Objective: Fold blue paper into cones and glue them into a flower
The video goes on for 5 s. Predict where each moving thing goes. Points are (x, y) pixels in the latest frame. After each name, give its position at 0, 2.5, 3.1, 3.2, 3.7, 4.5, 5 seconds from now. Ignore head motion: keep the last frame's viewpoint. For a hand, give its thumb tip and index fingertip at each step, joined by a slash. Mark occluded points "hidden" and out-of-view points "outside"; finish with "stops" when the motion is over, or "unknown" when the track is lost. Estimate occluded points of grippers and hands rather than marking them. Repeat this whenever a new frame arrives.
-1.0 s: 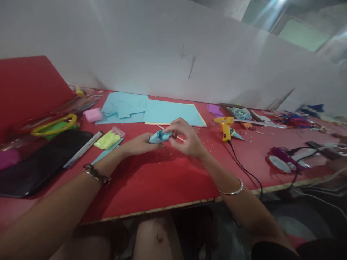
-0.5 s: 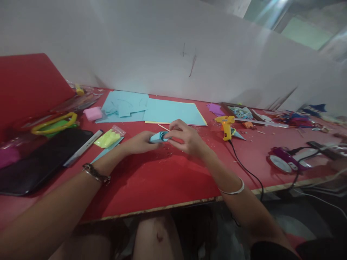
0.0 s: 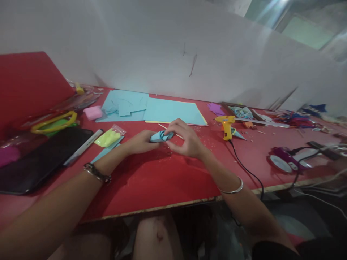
blue paper cone flower: (161, 136) (161, 128) (165, 122) (165, 124) (163, 123) (159, 134) (156, 127)
right hand: (168, 141)/(165, 138) (157, 140)/(156, 135) (159, 134)/(155, 132) (159, 133)/(154, 131) (164, 133)/(160, 132) (166, 140)/(164, 143) (165, 136)/(166, 143)

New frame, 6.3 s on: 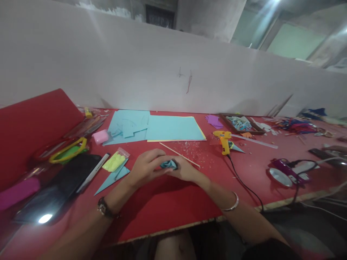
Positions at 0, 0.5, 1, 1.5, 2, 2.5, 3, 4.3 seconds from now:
blue paper cone flower: (169, 165) (168, 165) (171, 169) (165, 167) (162, 157) (160, 151) (155, 151) (151, 153)
left hand: (171, 168)/(173, 159) (174, 174)/(171, 151) (177, 173)/(178, 156) (175, 169)/(174, 152) (170, 156)/(166, 140) (168, 152)/(166, 142) (161, 149)/(162, 146) (157, 144)/(153, 148)
right hand: (162, 172)/(163, 168) (163, 173)/(162, 167) (166, 169)/(164, 169) (164, 173)/(165, 174) (158, 174)/(163, 178) (158, 165)/(162, 178) (159, 167)/(153, 178) (157, 167)/(155, 181)

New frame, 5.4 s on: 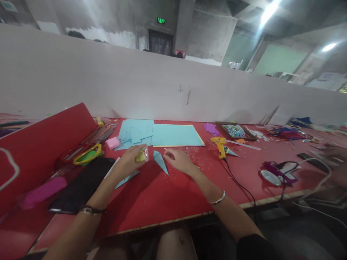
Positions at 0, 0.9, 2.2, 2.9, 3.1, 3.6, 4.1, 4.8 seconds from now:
plastic bag of yellow clay: hidden (154, 156) (153, 167) (138, 153) stops
small lump of yellow clay: hidden hidden hidden (165, 150) (167, 150) (169, 151) (175, 148) (182, 148)
right hand: (163, 157)/(164, 159) (164, 158)/(158, 153) (155, 172)/(155, 173) (172, 146)/(168, 149) (169, 150)/(170, 149) (170, 148)/(170, 151) (173, 147)/(173, 145) (177, 146)/(174, 143)

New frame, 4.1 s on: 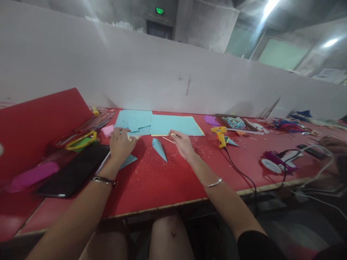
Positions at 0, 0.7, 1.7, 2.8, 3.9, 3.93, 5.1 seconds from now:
small lump of yellow clay: (173, 135) (180, 136) (158, 143) (161, 139) (172, 134) (173, 135) (169, 135)
left hand: (133, 137)/(131, 131) (134, 136)/(133, 132) (161, 146)/(157, 140) (141, 130)/(141, 133) (142, 134)/(144, 132) (143, 135)/(144, 132) (143, 132)/(144, 132)
right hand: (171, 133)/(171, 132) (175, 133)/(173, 131) (157, 146)/(153, 143) (162, 141)/(156, 137) (172, 131)/(167, 136) (172, 131)/(167, 137) (169, 133)/(170, 133)

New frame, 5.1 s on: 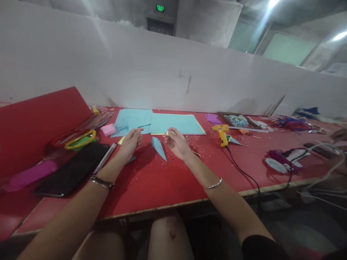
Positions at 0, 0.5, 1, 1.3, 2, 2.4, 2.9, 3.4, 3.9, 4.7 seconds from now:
right hand: (168, 132)/(170, 131) (169, 131)/(169, 132) (170, 131)/(169, 129) (168, 132)/(170, 132) (168, 133)/(166, 137) (167, 134)/(167, 137) (169, 134)/(166, 138) (167, 137)/(168, 137) (166, 136)/(164, 140) (167, 138)/(166, 137)

